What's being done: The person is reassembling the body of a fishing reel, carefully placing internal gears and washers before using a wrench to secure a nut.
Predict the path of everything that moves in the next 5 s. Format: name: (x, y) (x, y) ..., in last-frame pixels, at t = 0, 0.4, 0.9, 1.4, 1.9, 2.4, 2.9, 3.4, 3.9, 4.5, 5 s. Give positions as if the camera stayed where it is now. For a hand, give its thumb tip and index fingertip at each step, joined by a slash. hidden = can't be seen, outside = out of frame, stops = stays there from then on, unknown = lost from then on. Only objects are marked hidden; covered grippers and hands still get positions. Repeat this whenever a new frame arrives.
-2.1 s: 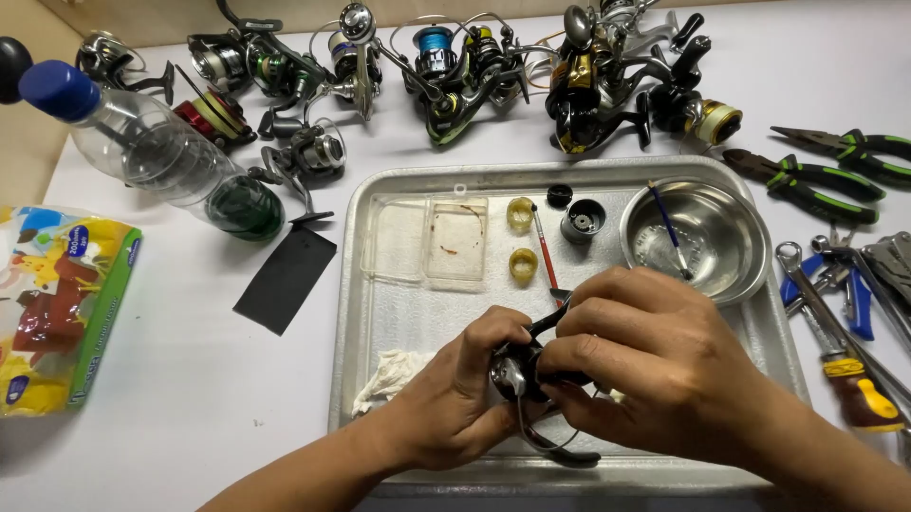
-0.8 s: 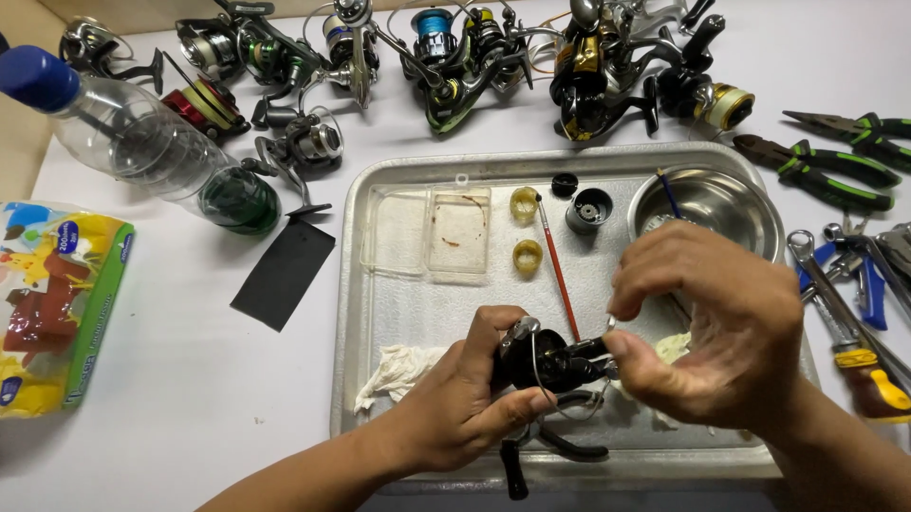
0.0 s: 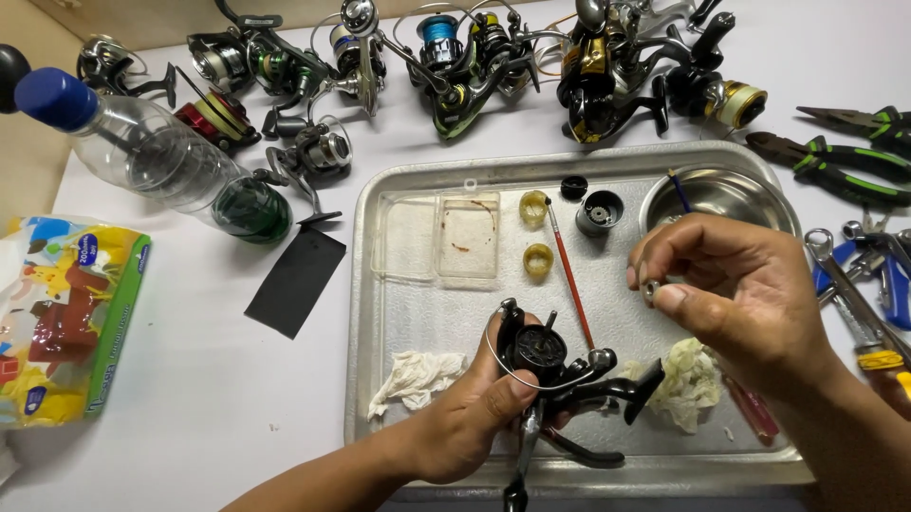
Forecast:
black fishing reel body with crank handle: (541, 401) (532, 387) (526, 383) (525, 395) (535, 403) (534, 403) (530, 400) stops
black reel rotor with wire bail: (538, 350) (535, 344) (530, 344) (551, 378) (554, 387) (554, 390) (549, 387) stops
small silver nut: (651, 290) (647, 293) (644, 303) (626, 384) hidden hidden hidden hidden hidden hidden hidden
left hand: (530, 380)/(545, 327) (537, 373)/(530, 331) (539, 374)/(524, 335) (562, 409)/(542, 355) (566, 416)/(553, 357) (569, 420)/(556, 361) (563, 414)/(554, 358) stops
right hand: (664, 298)/(652, 284) (658, 300)/(648, 291) (650, 309)/(645, 300) (611, 377)/(628, 362) (577, 391)/(589, 378) (566, 388)/(580, 380) (565, 384)/(581, 379) (579, 382)/(579, 370) (569, 387)/(580, 374) (573, 387)/(573, 375) (572, 391)/(573, 371)

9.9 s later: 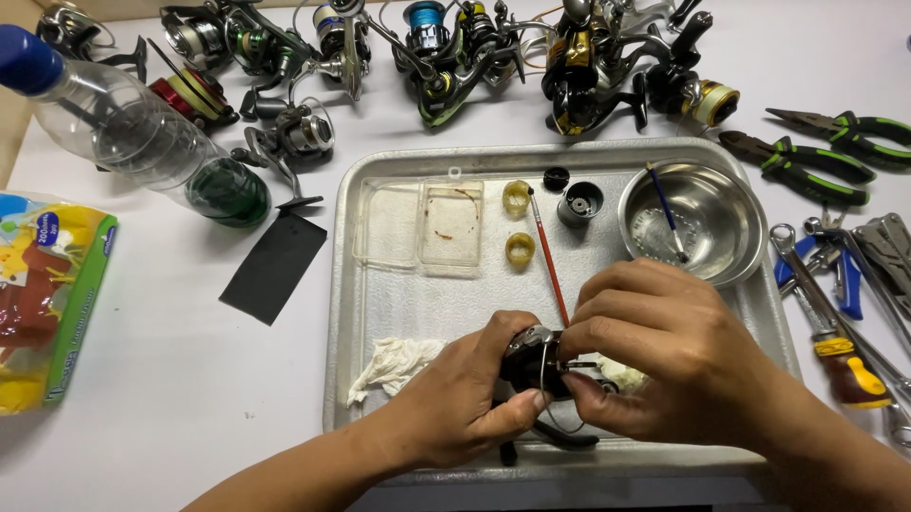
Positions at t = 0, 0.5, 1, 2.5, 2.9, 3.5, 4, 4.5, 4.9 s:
black fishing reel body with crank handle: (507, 380) (508, 380) (504, 375) (446, 297) (479, 332) (497, 342) (465, 299) (434, 293) (430, 304)
black reel rotor with wire bail: (534, 361) (536, 363) (536, 355) (444, 257) (499, 311) (536, 331) (620, 303) (599, 325) (598, 325)
left hand: (541, 395)/(535, 342) (542, 398)/(537, 344) (540, 391)/(540, 341) (431, 270)/(461, 274) (502, 337)/(496, 309) (512, 356)/(518, 329) (447, 274)/(495, 298) (422, 252)/(453, 267) (443, 276)/(441, 293)
right hand: (559, 363)/(566, 352) (549, 367)/(568, 357) (559, 362)/(576, 352) (541, 339)/(547, 334) (558, 402)/(528, 249) (543, 350)/(512, 295) (620, 333)/(599, 270) (598, 358)/(579, 304) (538, 350)/(545, 330)

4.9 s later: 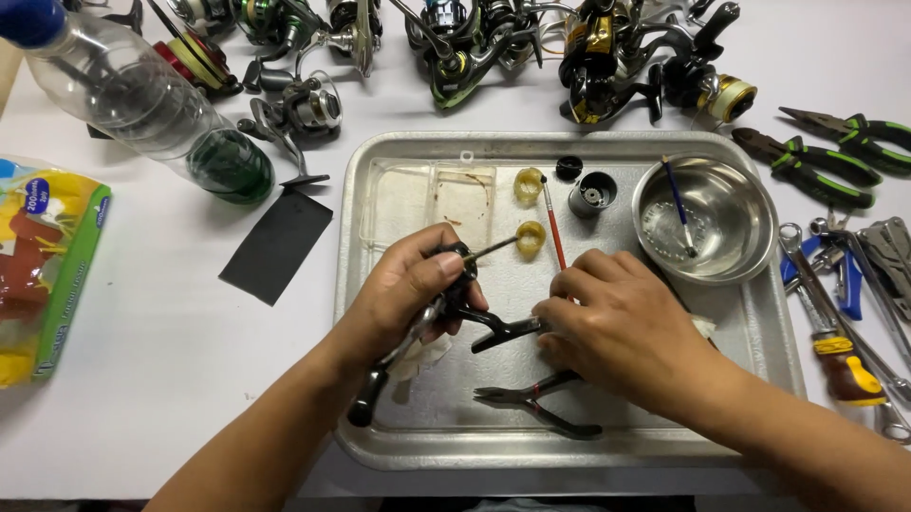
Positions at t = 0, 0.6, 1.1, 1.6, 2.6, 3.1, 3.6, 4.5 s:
black fishing reel body with crank handle: (444, 287) (469, 322) (483, 336) (493, 342) stops
small silver nut: (541, 326) (578, 303) (561, 326) (536, 332) (529, 334) (525, 333) (527, 338) (532, 337)
left hand: (459, 259)/(455, 276) (505, 336)/(484, 317) (520, 351)/(497, 328) (524, 332)/(501, 339) stops
right hand: (544, 338)/(552, 319) (590, 308)/(589, 298) (565, 342)/(569, 328) (546, 355)/(551, 337) (537, 356)/(543, 340) (530, 353)/(535, 334) (536, 356)/(546, 340) (536, 355)/(543, 337)

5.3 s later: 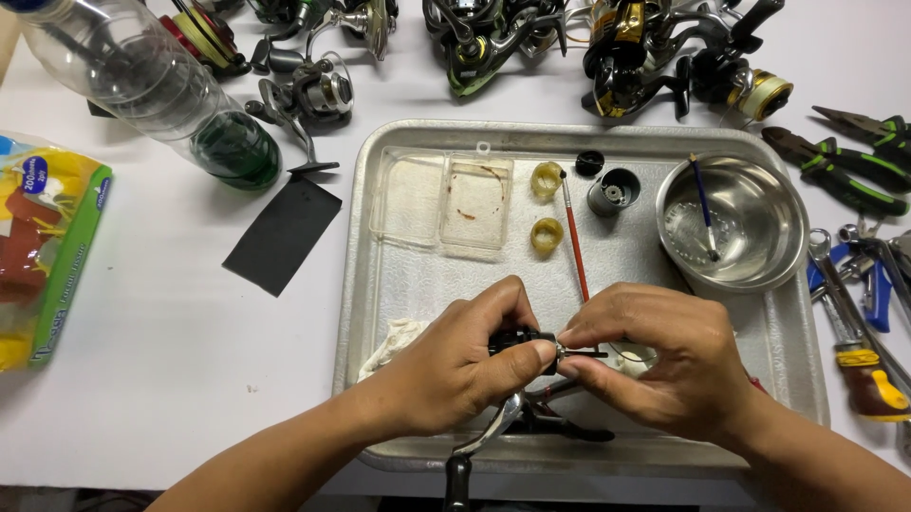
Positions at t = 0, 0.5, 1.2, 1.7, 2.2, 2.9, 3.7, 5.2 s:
right hand: (559, 368)/(565, 343) (557, 376)/(565, 350) (559, 375)/(565, 353) (561, 367)/(566, 353) (558, 364)/(562, 346) (559, 363)/(561, 343) (562, 371)/(561, 348) (566, 379)/(576, 357)

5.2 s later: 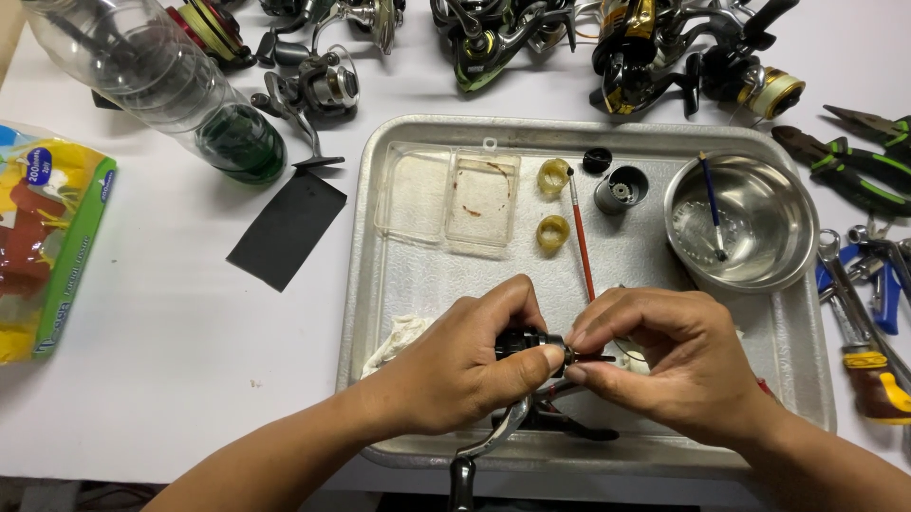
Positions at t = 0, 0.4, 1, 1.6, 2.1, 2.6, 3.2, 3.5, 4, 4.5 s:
right hand: (572, 378)/(582, 356) (569, 376)/(578, 363) (567, 379)/(595, 375) (568, 380)/(586, 368) (568, 373)/(586, 367) (568, 380)/(590, 371) (568, 371)/(572, 354) (562, 371)/(571, 352) (568, 373)/(582, 359) (567, 373)/(579, 361)

